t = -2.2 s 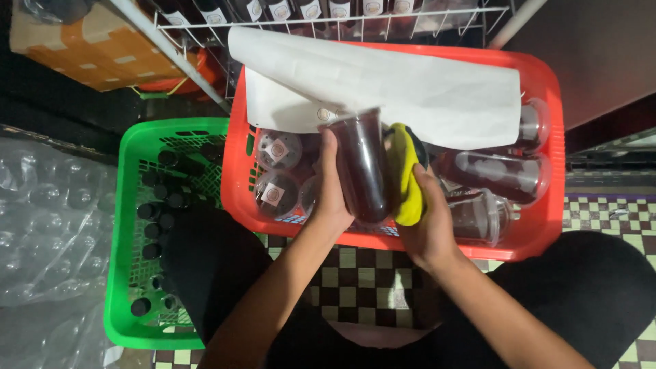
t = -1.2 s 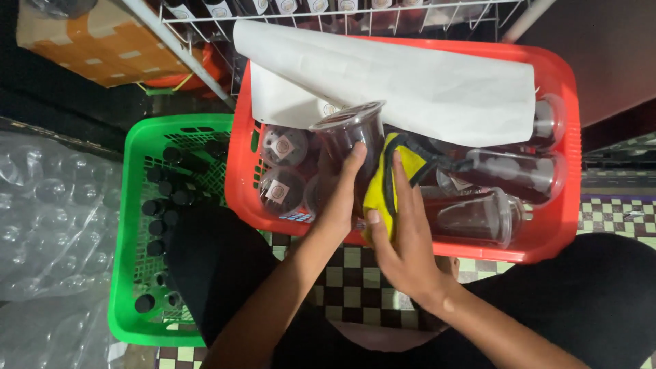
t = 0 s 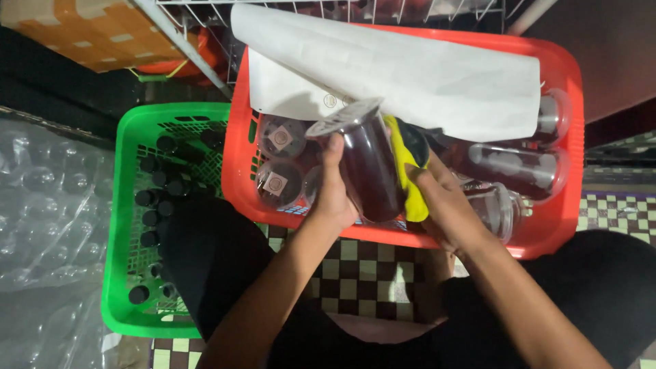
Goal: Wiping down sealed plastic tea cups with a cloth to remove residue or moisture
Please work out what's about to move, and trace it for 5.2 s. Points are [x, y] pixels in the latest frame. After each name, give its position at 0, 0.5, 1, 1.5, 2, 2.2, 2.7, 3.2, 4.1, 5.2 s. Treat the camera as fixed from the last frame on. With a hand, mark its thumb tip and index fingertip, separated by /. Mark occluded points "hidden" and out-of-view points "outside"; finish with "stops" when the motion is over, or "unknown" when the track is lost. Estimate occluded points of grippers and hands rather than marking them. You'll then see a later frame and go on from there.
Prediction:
sealed plastic cup of dark tea: [365, 164] [363, 158] [362, 161] [360, 159] [363, 161] [363, 163] [366, 163] [351, 153] [375, 168] [360, 159]
yellow and black cloth: [410, 164] [404, 163] [405, 168] [403, 165] [401, 169] [404, 170] [404, 172] [383, 171] [410, 174] [387, 177]
left hand: [342, 134]/[380, 122] [357, 131]/[355, 126] [349, 132]/[357, 121] [354, 128]/[351, 124] [361, 145]/[350, 123] [366, 149]/[361, 122] [370, 147]/[359, 123] [346, 133]/[355, 124] [378, 153]/[369, 136] [372, 129]/[353, 131]
right hand: [401, 171]/[414, 127] [395, 180]/[406, 129] [379, 179]/[387, 140] [385, 169]/[393, 145] [381, 184]/[400, 140] [387, 188]/[402, 150] [387, 183]/[401, 150] [378, 209]/[380, 151] [417, 172]/[412, 137] [366, 213]/[381, 164]

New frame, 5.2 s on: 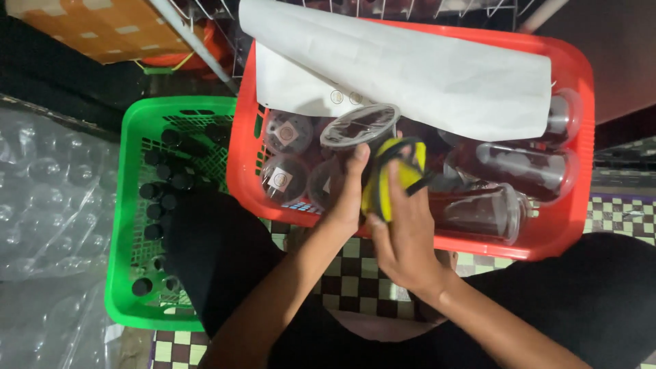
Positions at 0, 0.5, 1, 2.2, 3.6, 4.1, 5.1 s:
sealed plastic cup of dark tea: [367, 157] [384, 172] [380, 161] [391, 171] [387, 167] [375, 166] [375, 159]
yellow and black cloth: [395, 176] [418, 163] [413, 165] [420, 171] [422, 164] [410, 175] [432, 168]
left hand: [381, 128]/[360, 129] [388, 141]/[372, 133] [365, 123]/[363, 112] [376, 141]/[376, 128] [372, 135]/[371, 117] [350, 127]/[363, 111] [383, 138]/[361, 128]
right hand: [372, 212]/[389, 163] [426, 160]/[417, 143] [404, 187]/[427, 139] [434, 157]/[435, 145] [430, 162]/[431, 131] [416, 177]/[413, 153] [437, 166]/[424, 150]

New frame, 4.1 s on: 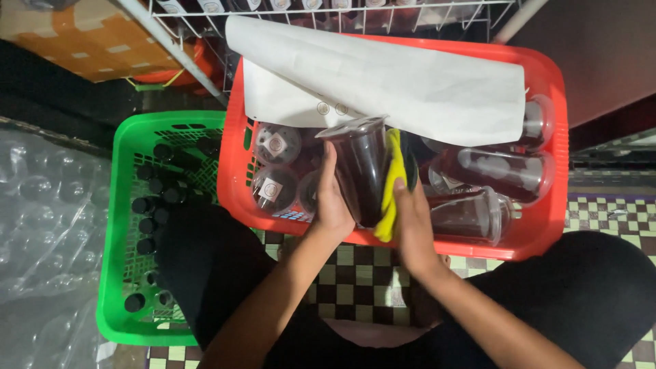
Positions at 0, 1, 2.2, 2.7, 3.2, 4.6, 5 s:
sealed plastic cup of dark tea: [361, 172] [362, 166] [367, 180] [368, 173] [381, 173] [378, 174] [389, 180]
yellow and black cloth: [396, 179] [415, 172] [408, 146] [411, 147] [430, 141] [424, 148] [459, 131]
left hand: [334, 135]/[348, 120] [367, 145]/[348, 136] [382, 176]/[383, 152] [371, 182]/[379, 141] [403, 196]/[389, 142] [402, 196]/[382, 141] [402, 206]/[393, 149]
right hand: [401, 182]/[398, 158] [420, 170]/[408, 156] [402, 185]/[395, 132] [403, 181]/[399, 136] [424, 145]/[440, 114] [421, 175]/[403, 173] [462, 129]/[452, 127]

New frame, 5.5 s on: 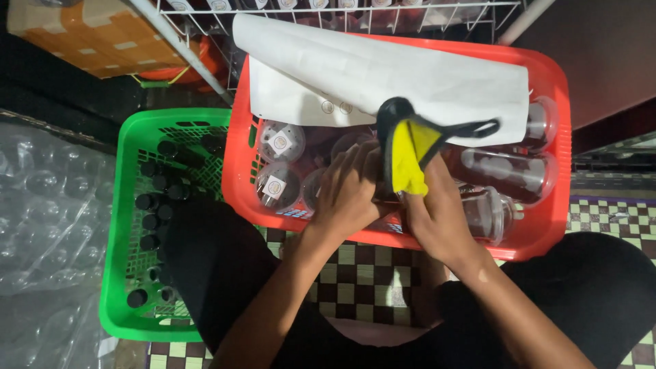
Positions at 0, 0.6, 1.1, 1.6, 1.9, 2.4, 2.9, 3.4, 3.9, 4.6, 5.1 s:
sealed plastic cup of dark tea: [377, 178] [390, 174] [395, 183] [395, 190] [386, 184] [395, 178] [389, 181] [367, 185] [368, 184] [364, 172] [385, 179]
yellow and black cloth: [410, 149] [490, 113] [477, 133] [433, 133] [409, 151] [478, 123] [440, 147] [394, 164] [396, 166] [429, 138] [434, 156]
left hand: [401, 191]/[388, 151] [404, 203]/[388, 144] [413, 212]/[394, 158] [416, 199]/[393, 158] [412, 193]/[383, 153] [412, 202]/[390, 149] [415, 198]/[381, 151] [388, 163]/[368, 138] [378, 168]/[366, 149] [366, 143]/[357, 140] [398, 163]/[385, 158]
right hand: [410, 176]/[400, 144] [499, 125]/[482, 102] [479, 148]/[454, 134] [439, 157]/[508, 123] [404, 198]/[416, 122] [512, 127]/[502, 129] [473, 165]/[479, 116] [397, 203]/[393, 148] [391, 204]/[397, 164] [423, 163]/[445, 136] [449, 141]/[417, 127]

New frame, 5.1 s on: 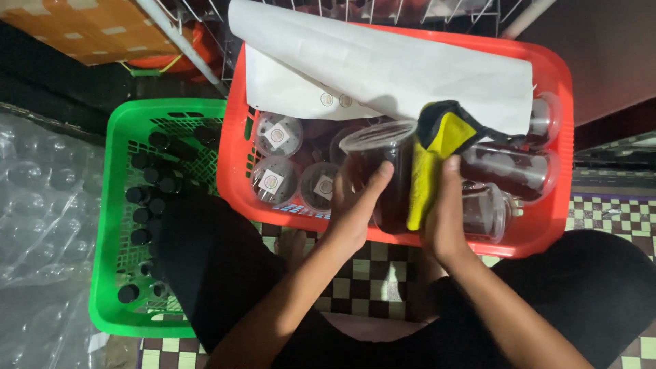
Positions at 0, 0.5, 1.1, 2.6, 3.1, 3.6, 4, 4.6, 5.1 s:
sealed plastic cup of dark tea: [384, 174] [392, 188] [396, 198] [367, 177] [360, 171] [389, 176] [374, 185] [385, 185] [384, 183]
yellow and black cloth: [436, 152] [434, 148] [440, 145] [429, 187] [393, 178] [475, 138] [414, 143] [436, 136] [428, 141]
left hand: [398, 158]/[385, 153] [387, 163]/[381, 147] [383, 170]/[374, 152] [352, 143]/[375, 159] [378, 174]/[365, 167] [411, 211]/[390, 133] [369, 188]/[386, 146] [403, 214]/[401, 149] [406, 203]/[393, 149]
right hand: [452, 137]/[418, 121] [435, 144]/[414, 150] [435, 136]/[415, 137] [412, 200]/[442, 177] [369, 210]/[393, 175] [483, 139]/[475, 123] [403, 188]/[424, 143] [468, 134]/[435, 131] [418, 171]/[435, 136]

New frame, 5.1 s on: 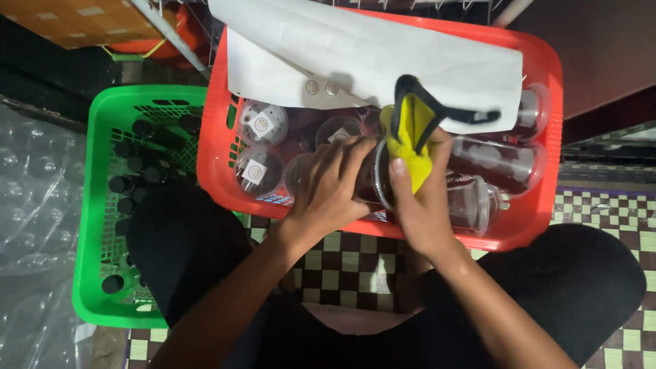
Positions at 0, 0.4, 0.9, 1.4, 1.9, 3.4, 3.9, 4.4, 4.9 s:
sealed plastic cup of dark tea: [369, 174] [377, 178] [364, 173] [368, 185] [345, 163] [372, 164] [358, 175] [356, 172] [377, 177]
yellow and black cloth: [413, 131] [417, 124] [399, 143] [391, 143] [377, 163] [450, 125] [386, 148] [383, 156] [430, 127]
left hand: [391, 195]/[377, 139] [381, 200]/[384, 145] [384, 197]/[367, 141] [381, 194]/[377, 155] [374, 175]/[369, 138] [383, 191]/[364, 137] [391, 199]/[366, 144] [350, 184]/[354, 135] [393, 206]/[382, 144]
right hand: [402, 162]/[421, 126] [414, 146]/[415, 110] [399, 173]/[388, 172] [400, 177]/[393, 157] [363, 193]/[375, 163] [498, 121]/[464, 117] [405, 174]/[386, 119] [377, 194]/[376, 183] [427, 133]/[437, 119]

